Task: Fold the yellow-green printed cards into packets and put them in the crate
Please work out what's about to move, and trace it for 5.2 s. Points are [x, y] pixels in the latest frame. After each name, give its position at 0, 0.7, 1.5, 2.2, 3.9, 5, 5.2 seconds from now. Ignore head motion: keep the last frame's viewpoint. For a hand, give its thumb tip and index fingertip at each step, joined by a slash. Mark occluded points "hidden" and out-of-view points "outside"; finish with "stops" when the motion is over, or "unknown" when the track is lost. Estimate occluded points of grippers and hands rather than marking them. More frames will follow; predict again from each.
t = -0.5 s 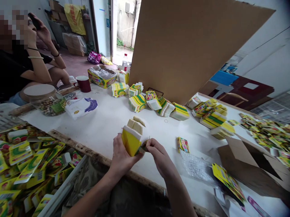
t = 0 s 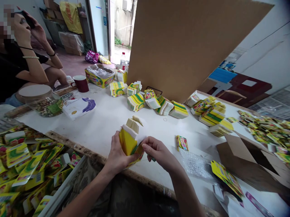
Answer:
stack of yellow-green printed cards: [131, 139] [136, 142] [130, 140] [126, 141] [122, 144] [120, 138] [117, 138]
thin rubber band: hidden hidden hidden hidden [154, 157] [154, 150] [154, 148]
left hand: [139, 153]/[122, 132] [138, 158]/[127, 135] [133, 137]/[132, 134] [126, 135]/[132, 135] [113, 135]/[121, 136] [117, 136]/[124, 135] [118, 134]/[122, 125]
right hand: [142, 145]/[144, 149] [159, 131]/[154, 137] [141, 156]/[146, 141] [136, 149]/[132, 148] [154, 151]/[156, 155] [143, 142]/[144, 136] [129, 140]/[129, 134]

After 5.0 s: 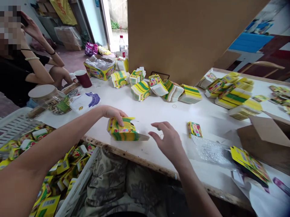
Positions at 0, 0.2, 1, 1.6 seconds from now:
single yellow-green printed card: hidden hidden [124, 124] [126, 118]
left hand: [122, 128]/[130, 126] [123, 126]/[127, 117] [70, 151]/[53, 141] [68, 162]/[70, 152]
right hand: [150, 132]/[151, 125] [134, 131]/[134, 125] [132, 134]/[137, 130] [133, 135]/[138, 128]

